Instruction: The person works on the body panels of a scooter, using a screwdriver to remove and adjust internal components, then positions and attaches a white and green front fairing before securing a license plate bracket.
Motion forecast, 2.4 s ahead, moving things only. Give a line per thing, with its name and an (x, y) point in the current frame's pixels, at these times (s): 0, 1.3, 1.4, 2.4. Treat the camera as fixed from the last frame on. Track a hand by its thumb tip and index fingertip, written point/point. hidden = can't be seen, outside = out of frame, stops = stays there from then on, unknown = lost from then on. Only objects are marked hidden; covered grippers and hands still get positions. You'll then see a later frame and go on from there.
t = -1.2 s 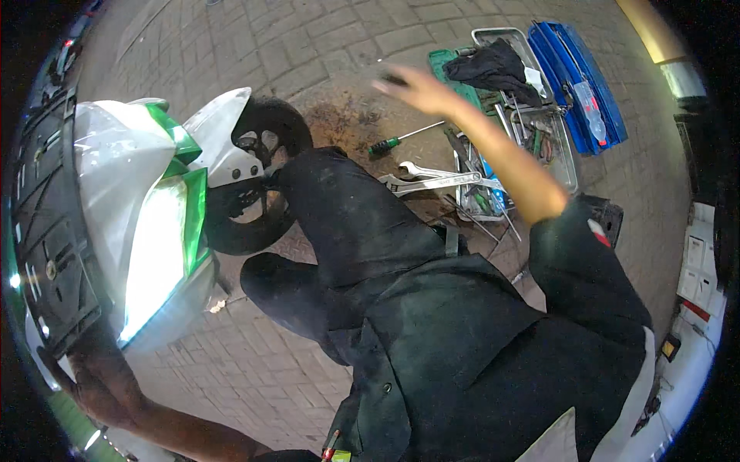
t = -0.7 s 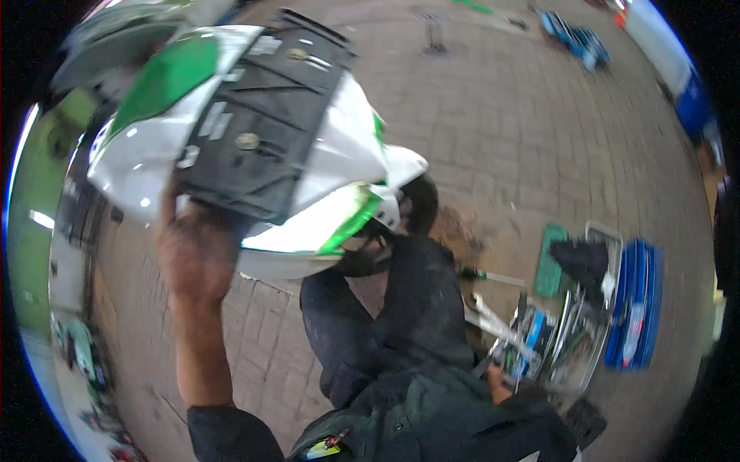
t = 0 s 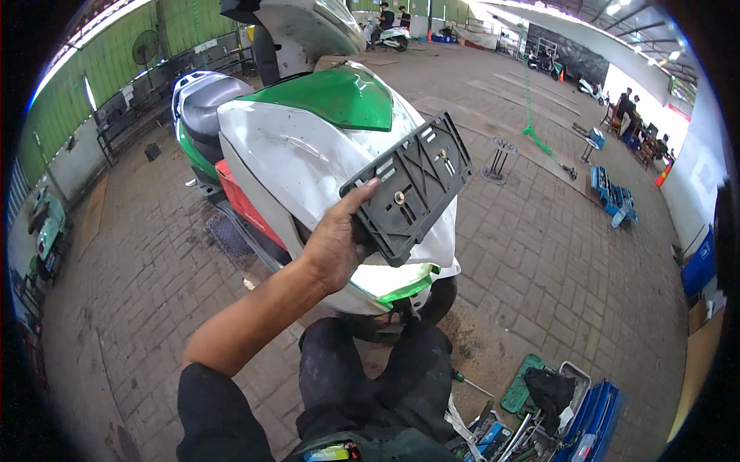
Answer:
black T-handle socket wrench: hidden (550, 157) (551, 158) (528, 200)
left hand: (370, 184)/(391, 191) (374, 190)/(398, 201) (375, 191)/(398, 202) (382, 192)/(406, 205)
right hand: (505, 414)/(508, 421) (550, 166)/(512, 145) (550, 168)/(511, 147) (533, 185)/(534, 153)

